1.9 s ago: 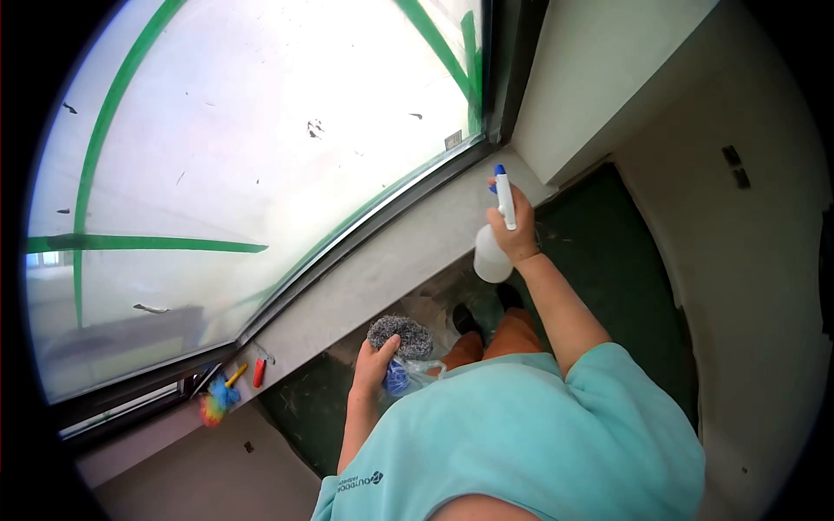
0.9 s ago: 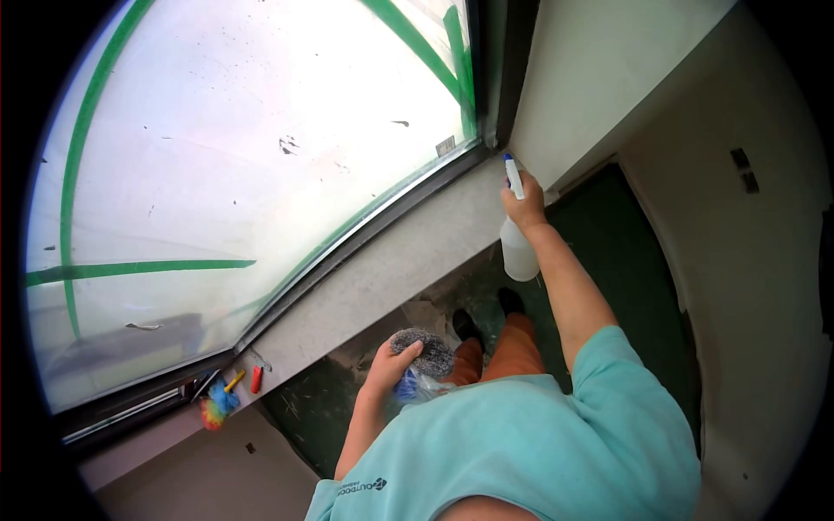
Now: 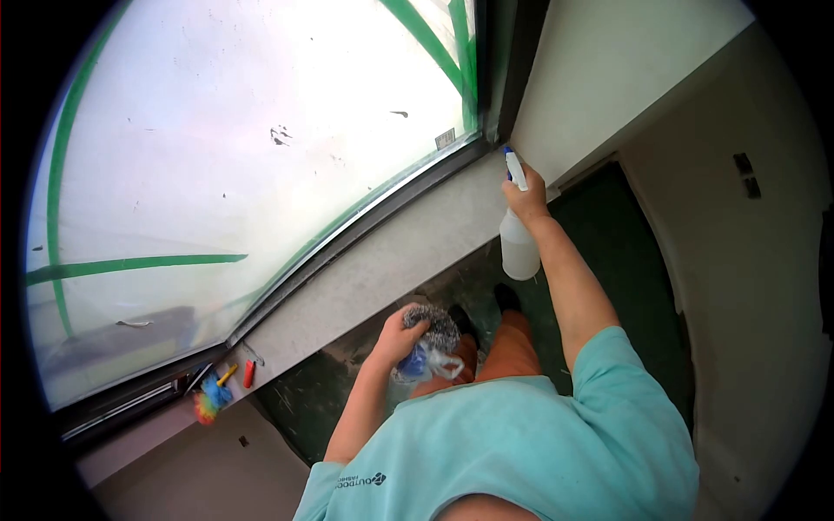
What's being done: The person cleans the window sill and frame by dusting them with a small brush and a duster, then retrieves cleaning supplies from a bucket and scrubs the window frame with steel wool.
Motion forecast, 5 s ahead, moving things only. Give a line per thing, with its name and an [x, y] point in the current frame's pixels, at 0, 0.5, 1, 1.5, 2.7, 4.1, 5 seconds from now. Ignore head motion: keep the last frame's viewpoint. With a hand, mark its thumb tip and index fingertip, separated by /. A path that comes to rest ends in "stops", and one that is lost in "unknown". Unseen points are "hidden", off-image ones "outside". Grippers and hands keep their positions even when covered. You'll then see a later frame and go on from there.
steel wool scrubber: [433, 328] [382, 238] [371, 244] stops
clear plastic bag with blue contents: [420, 363] [393, 274] [374, 282] stops
left hand: [428, 323]/[428, 313] [383, 237]/[374, 231] [498, 266]/[468, 219] [533, 254]/[506, 217] [524, 249]/[501, 218] [529, 255]/[503, 224] [521, 252]/[499, 229]

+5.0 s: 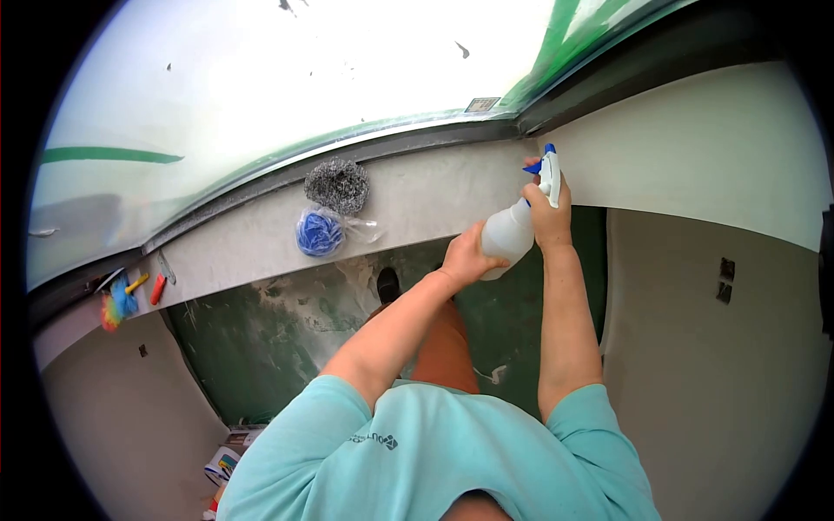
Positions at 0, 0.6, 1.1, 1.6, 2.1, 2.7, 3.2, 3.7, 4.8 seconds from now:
white spray bottle with blue nozzle: [513, 228] [513, 231] [515, 231] [515, 232] [457, 212] [439, 201] [444, 206] [434, 205] [435, 202]
left hand: [506, 264]/[491, 227] [508, 270]/[491, 233] [510, 270]/[493, 233] [498, 262]/[485, 213] [451, 235]/[433, 192] [443, 228]/[428, 186] [439, 229]/[433, 187] [438, 224]/[433, 184] [432, 227]/[430, 177]
right hand: [531, 184]/[533, 170] [530, 185]/[533, 172] [532, 189]/[533, 170] [544, 212]/[551, 163] [449, 207]/[474, 194] [421, 207]/[446, 189] [443, 228]/[439, 196] [461, 207]/[423, 209] [452, 212]/[470, 201]

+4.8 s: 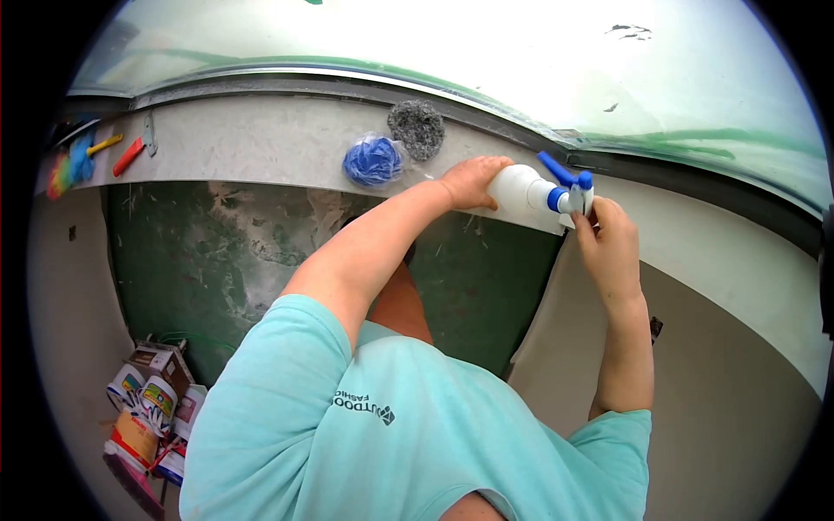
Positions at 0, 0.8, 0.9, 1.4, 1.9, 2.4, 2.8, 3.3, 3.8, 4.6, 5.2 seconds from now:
left hand: [494, 205]/[511, 166] [494, 205]/[513, 166] [495, 205]/[513, 166] [523, 220]/[539, 169] stops
right hand: [575, 214]/[587, 214] [570, 211]/[583, 212] [569, 206]/[583, 210] [574, 206]/[604, 170] [579, 209]/[560, 197] [563, 202]/[574, 198] [563, 217]/[569, 209] [567, 207]/[568, 202] [564, 193]/[571, 208] [557, 195]/[567, 205] [562, 214]/[573, 202]

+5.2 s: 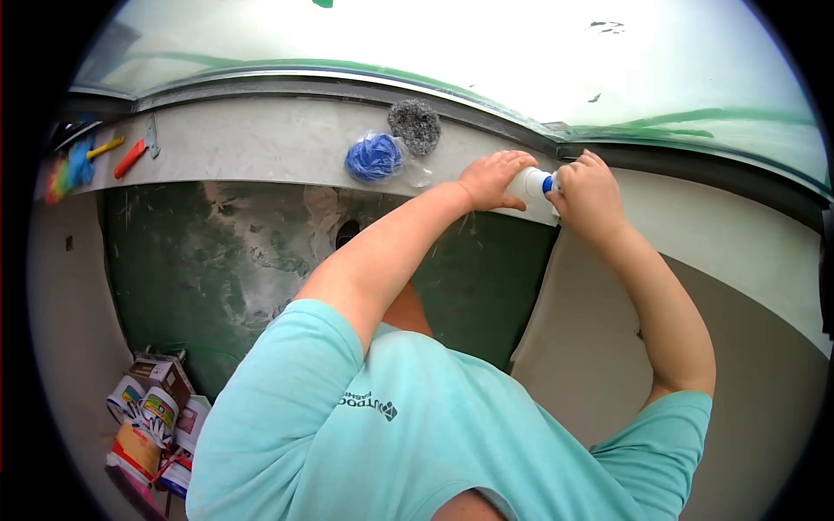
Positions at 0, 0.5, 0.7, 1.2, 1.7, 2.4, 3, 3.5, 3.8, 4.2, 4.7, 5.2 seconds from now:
white spray bottle with blue nozzle: [534, 184] [535, 182] [535, 182] [534, 182] [537, 182] [556, 229] [533, 232] [535, 227] [538, 224] [540, 225] [548, 228] [534, 234]
left hand: [521, 206]/[533, 164] [521, 205]/[533, 164] [522, 204]/[533, 164] [522, 204]/[533, 162] [526, 206]/[537, 163] [526, 250]/[550, 208] [512, 265]/[517, 220] [519, 256]/[519, 222] [519, 251]/[517, 220] [523, 252]/[520, 220] [494, 258]/[499, 221] [414, 268]/[413, 240]
right hand: [555, 196]/[564, 185] [593, 170]/[584, 167] [594, 184]/[575, 153] [570, 189]/[564, 186] [560, 229]/[601, 201] [578, 219]/[597, 202] [558, 209]/[563, 199] [558, 204]/[562, 195] [565, 202]/[569, 197] [565, 200]/[569, 194] [566, 205]/[574, 196] [549, 211]/[557, 197]

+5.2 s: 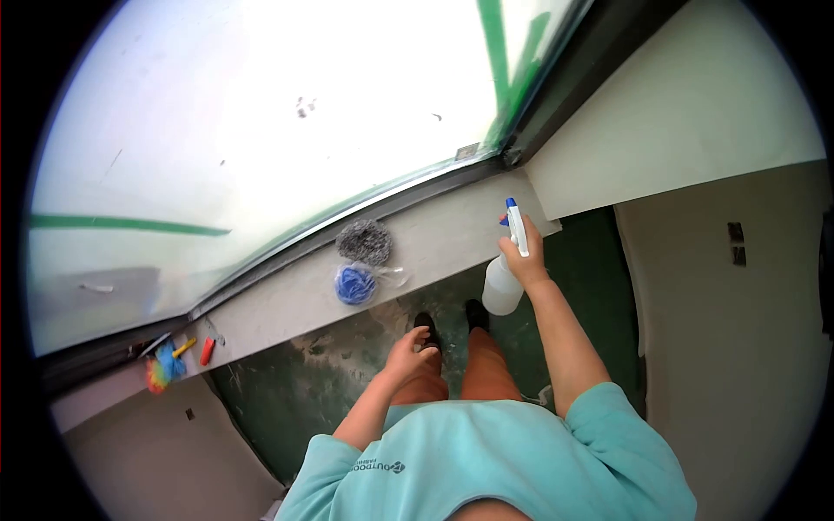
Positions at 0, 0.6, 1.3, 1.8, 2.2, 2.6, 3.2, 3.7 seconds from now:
white spray bottle with blue nozzle: [504, 271] [497, 290] [464, 301] [341, 325] [291, 333] [256, 335] [224, 325] [222, 329]
steel wool scrubber: [364, 242] [364, 242] [278, 332] [294, 432] [310, 458] [323, 465] [268, 402] [299, 332]
clear plastic bag with blue contents: [358, 284] [358, 284] [306, 359] [324, 442] [341, 463] [354, 470] [302, 418] [324, 376]
left hand: [435, 350]/[426, 327] [360, 329]/[329, 299] [278, 341]/[272, 334] [297, 435]/[291, 434] [313, 462]/[311, 462] [327, 471]/[324, 472] [266, 416]/[268, 408] [284, 351]/[296, 343]
right hand: [506, 238]/[507, 219] [482, 266]/[478, 241] [415, 261]/[416, 254] [273, 323]/[272, 316] [229, 345]/[230, 337] [201, 356]/[199, 348] [197, 353]/[177, 329] [296, 349]/[288, 319]

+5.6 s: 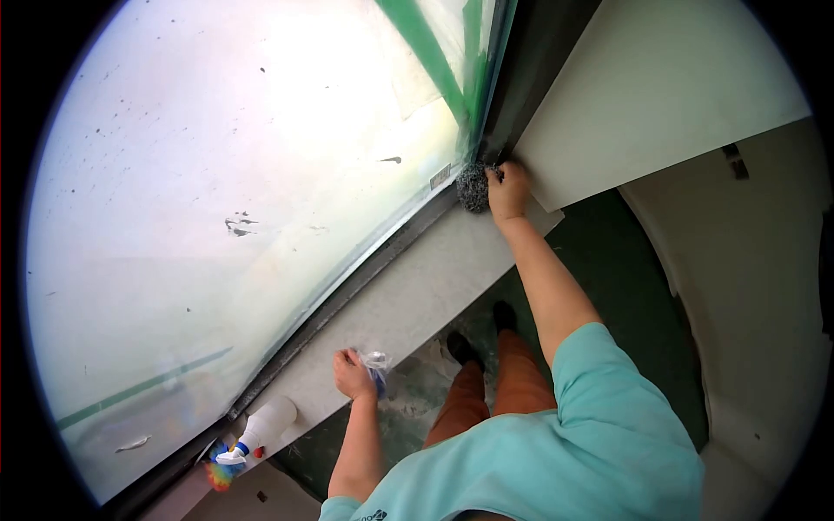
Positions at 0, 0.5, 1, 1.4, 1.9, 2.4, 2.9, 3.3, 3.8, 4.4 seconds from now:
steel wool scrubber: [476, 186] [484, 170] [478, 181] [460, 198] [467, 218] [475, 178] [475, 183] [473, 180] [473, 189] [405, 255]
right hand: [489, 167]/[500, 170] [499, 147]/[515, 155] [490, 163]/[504, 168] [464, 190]/[482, 185] [477, 206]/[484, 194] [486, 175]/[497, 172] [493, 176]/[501, 171] [496, 172]/[499, 168] [491, 179]/[495, 174] [414, 240]/[417, 235]

